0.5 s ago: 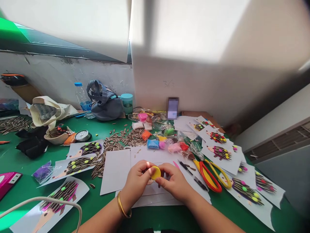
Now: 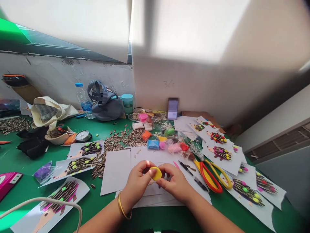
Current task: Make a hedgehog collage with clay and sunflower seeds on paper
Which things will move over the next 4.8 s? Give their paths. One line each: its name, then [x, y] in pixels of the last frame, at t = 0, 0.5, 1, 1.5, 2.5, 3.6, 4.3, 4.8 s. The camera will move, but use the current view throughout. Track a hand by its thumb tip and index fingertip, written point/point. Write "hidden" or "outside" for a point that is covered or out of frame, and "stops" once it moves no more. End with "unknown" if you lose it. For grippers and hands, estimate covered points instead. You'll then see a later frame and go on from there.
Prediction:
right hand: [155, 180]/[155, 178] [156, 178]/[157, 178] [156, 178]/[157, 181] [158, 177]/[160, 182] [159, 178]/[162, 184] [157, 178]/[158, 180] [158, 178]/[161, 183] [156, 177]/[160, 183]

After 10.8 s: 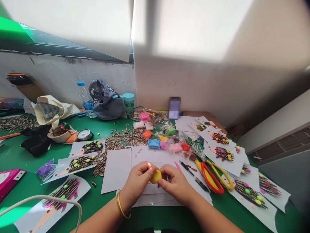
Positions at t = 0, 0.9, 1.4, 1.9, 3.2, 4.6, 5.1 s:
left hand: [158, 167]/[159, 174] [158, 168]/[160, 171] [158, 169]/[160, 166] [158, 169]/[158, 173] [161, 172]/[160, 165] [160, 170]/[160, 171] [158, 167]/[158, 170]
right hand: [156, 180]/[158, 180] [159, 177]/[162, 182] [160, 180]/[162, 184] [159, 176]/[162, 181] [157, 176]/[160, 183] [160, 173]/[163, 174] [159, 173]/[162, 174]

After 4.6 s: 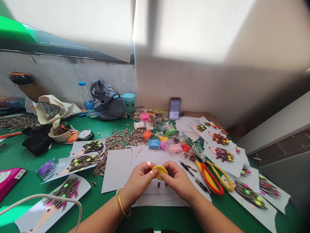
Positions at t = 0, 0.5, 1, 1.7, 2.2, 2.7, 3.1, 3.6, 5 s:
left hand: [160, 170]/[160, 171] [158, 167]/[158, 170] [154, 171]/[155, 162] [154, 187]/[157, 166] [156, 179]/[158, 171] [156, 179]/[158, 172] [156, 179]/[158, 173] [156, 180]/[157, 174] [153, 190]/[156, 162]
right hand: [160, 174]/[163, 174] [159, 173]/[162, 174] [165, 168]/[164, 167] [161, 174]/[158, 176] [162, 173]/[160, 175] [166, 172]/[161, 169] [167, 170]/[163, 169] [169, 179]/[161, 173] [162, 181]/[156, 175]

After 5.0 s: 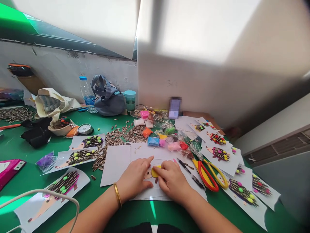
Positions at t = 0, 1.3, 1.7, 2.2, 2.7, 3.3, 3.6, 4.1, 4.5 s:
right hand: [160, 176]/[154, 170] [159, 179]/[153, 176] [159, 182]/[152, 176] [159, 182]/[151, 176] [163, 181]/[155, 177] [166, 178]/[158, 175] [167, 179]/[159, 177] [166, 181]/[157, 179] [165, 180]/[157, 179]

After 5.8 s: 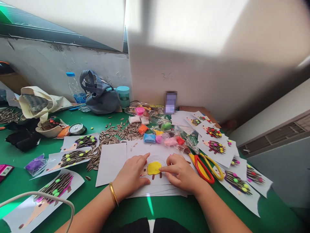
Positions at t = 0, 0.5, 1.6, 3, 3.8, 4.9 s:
left hand: [149, 180]/[151, 155] [148, 181]/[152, 156] [156, 187]/[159, 170] [148, 178]/[153, 155] [150, 178]/[153, 156] [149, 178]/[155, 165]
right hand: [167, 173]/[158, 171] [167, 172]/[159, 170] [166, 170]/[158, 165] [157, 172]/[151, 167] [160, 168]/[153, 162] [163, 167]/[157, 161]

